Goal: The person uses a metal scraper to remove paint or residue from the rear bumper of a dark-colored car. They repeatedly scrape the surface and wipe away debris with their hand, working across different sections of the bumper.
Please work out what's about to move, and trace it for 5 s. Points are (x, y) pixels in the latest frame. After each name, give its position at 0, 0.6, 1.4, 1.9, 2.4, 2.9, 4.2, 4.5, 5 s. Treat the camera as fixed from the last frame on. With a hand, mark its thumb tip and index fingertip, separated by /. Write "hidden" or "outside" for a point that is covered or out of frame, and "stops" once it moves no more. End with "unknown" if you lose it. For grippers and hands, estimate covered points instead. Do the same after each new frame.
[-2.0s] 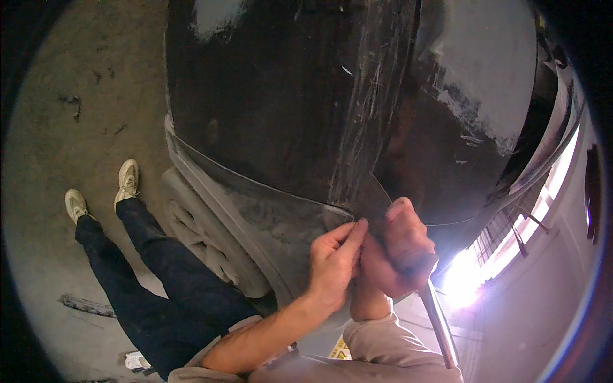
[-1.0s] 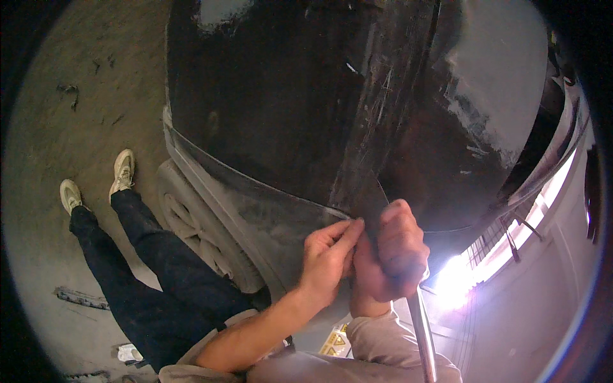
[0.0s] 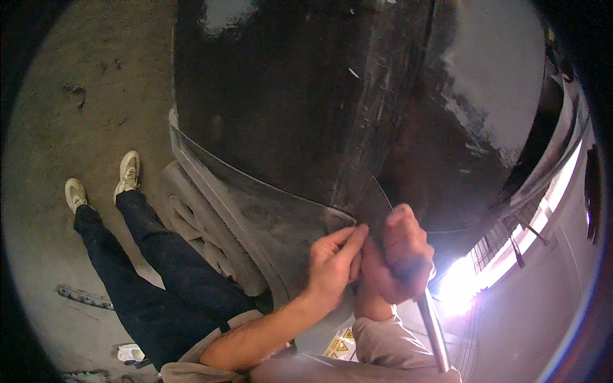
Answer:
metal scraper with wide blade: (410, 268) (402, 260) (412, 247) (443, 255) (436, 255) (423, 259) (403, 249) (403, 217) (399, 244)
left hand: (360, 225)/(363, 245) (357, 218)/(362, 239) (358, 212)/(363, 231) (343, 195)/(335, 185) (333, 204)/(346, 184) (337, 203)/(331, 197) (357, 266)/(365, 199) (354, 249)/(356, 172) (360, 274)/(359, 200)
right hand: (384, 234)/(394, 259) (366, 220)/(388, 248) (412, 226)/(391, 240) (466, 255)/(438, 269) (456, 245)/(427, 263) (419, 240)/(413, 263) (412, 226)/(390, 240) (389, 177)/(386, 205) (394, 210)/(385, 233)

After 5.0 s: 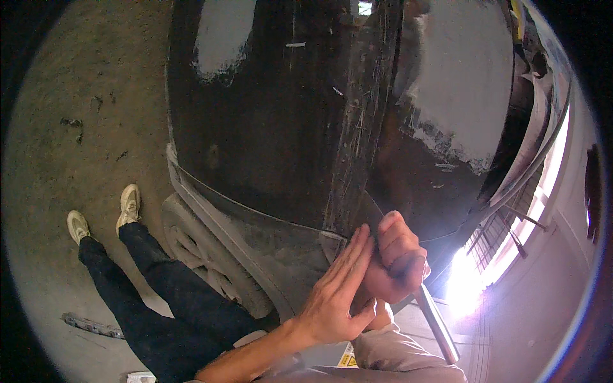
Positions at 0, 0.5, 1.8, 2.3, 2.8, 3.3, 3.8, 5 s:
metal scraper with wide blade: (406, 273) (419, 228) (408, 264) (437, 205) (429, 219) (473, 200) (455, 216) (231, 242)
left hand: (372, 301)/(366, 236) (375, 270)/(369, 198) (371, 292)/(371, 225) (384, 255)/(384, 171) (384, 261)/(380, 182) (325, 198)/(318, 157) (333, 92)/(337, 81) (173, 178)/(184, 169)
right hand: (401, 247)/(393, 265) (387, 194)/(400, 227) (395, 229)/(394, 253) (444, 176)/(420, 203) (431, 186)/(410, 216) (497, 178)/(461, 200) (469, 195)/(442, 222) (228, 242)/(251, 198)

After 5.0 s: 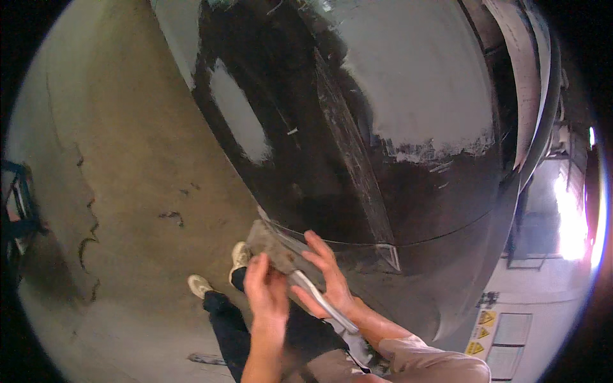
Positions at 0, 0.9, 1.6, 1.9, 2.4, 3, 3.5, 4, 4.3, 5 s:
metal scraper with wide blade: (301, 281) (269, 226) (269, 180) (268, 165) (279, 162) (270, 155) (276, 157) (299, 193) (280, 233) (262, 270)
left hand: (259, 255)/(265, 246) (281, 200)/(275, 203) (293, 155)/(285, 157) (300, 138)/(289, 138) (313, 138)/(298, 136) (301, 126)/(287, 129) (311, 137)/(294, 135) (331, 180)/(318, 172) (330, 152)/(341, 103) (315, 224)/(351, 225)
right hand: (300, 281)/(303, 255) (280, 216)/(273, 214) (291, 172)/(283, 165) (299, 156)/(289, 147) (309, 155)/(302, 146) (298, 138)/(290, 135) (305, 148)/(299, 140) (334, 191)/(328, 178) (313, 237)/(304, 226) (291, 278)/(283, 266)

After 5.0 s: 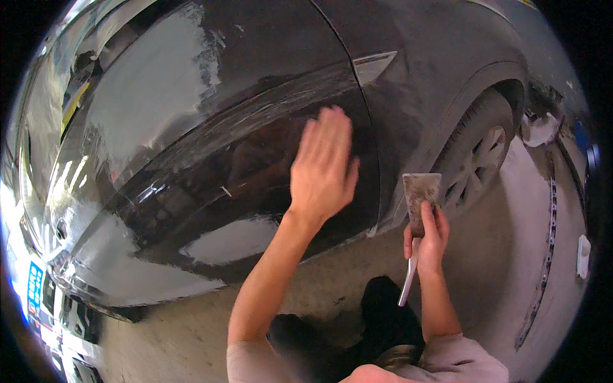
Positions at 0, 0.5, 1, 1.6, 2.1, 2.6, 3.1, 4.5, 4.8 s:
metal scraper with wide blade: (417, 237) (408, 248) (412, 256) (409, 255) (342, 242) (262, 228) (262, 215) (284, 207) (337, 193)
left hand: (359, 164)/(348, 118) (337, 146)/(320, 99) (354, 156)/(348, 107) (314, 163)/(254, 138) (295, 224)/(299, 210) (229, 192)/(237, 193) (227, 179)/(232, 184) (240, 176)/(248, 179) (290, 170)/(300, 169)
right hand: (431, 201)/(417, 210) (419, 221)/(400, 237) (418, 229)/(406, 241) (411, 225)/(404, 227) (336, 208)/(327, 212) (253, 195)/(248, 202) (250, 185)/(249, 192) (263, 185)/(266, 192) (314, 185)/(325, 185)

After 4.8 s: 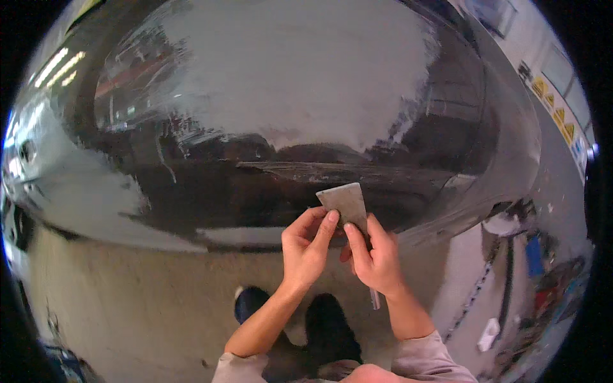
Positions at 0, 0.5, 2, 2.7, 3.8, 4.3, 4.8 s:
metal scraper with wide blade: (358, 246) (407, 297) (508, 180) (507, 172) (504, 168) (449, 137) (501, 171)
left hand: (333, 216)/(335, 212) (352, 280)/(367, 273) (465, 183)/(443, 181) (467, 177)/(447, 178) (455, 177)/(438, 176) (410, 174)/(381, 173) (458, 175)/(438, 176)
right hand: (344, 233)/(349, 233) (429, 296)/(417, 253) (447, 175)/(428, 172) (450, 171)/(430, 170) (444, 163)/(427, 161) (385, 150)/(361, 148) (442, 163)/(427, 162)

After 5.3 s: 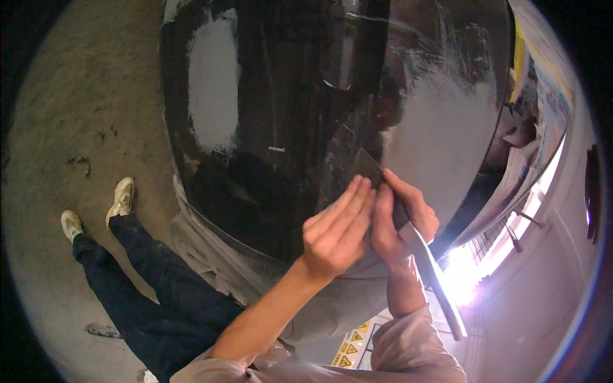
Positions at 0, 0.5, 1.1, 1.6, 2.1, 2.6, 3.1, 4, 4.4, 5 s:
metal scraper with wide blade: (408, 233) (391, 243) (394, 254) (422, 193) (406, 223) (419, 219) (428, 188) (416, 223) (416, 202) (405, 218)
left hand: (360, 210)/(367, 194) (357, 217)/(361, 201) (353, 233)/(362, 215) (360, 187)/(370, 161) (360, 191)/(368, 170) (367, 191)/(379, 165) (368, 180)/(379, 152) (362, 195)/(373, 172) (356, 187)/(365, 164) (358, 189)/(368, 169)
right hand: (382, 193)/(385, 177) (374, 197)/(378, 183) (375, 212)/(378, 199) (392, 155)/(394, 138) (382, 164)/(385, 144) (396, 162)/(399, 144) (394, 145)/(401, 124) (390, 165)/(395, 149) (382, 154)/(390, 137) (375, 161)/(385, 143)

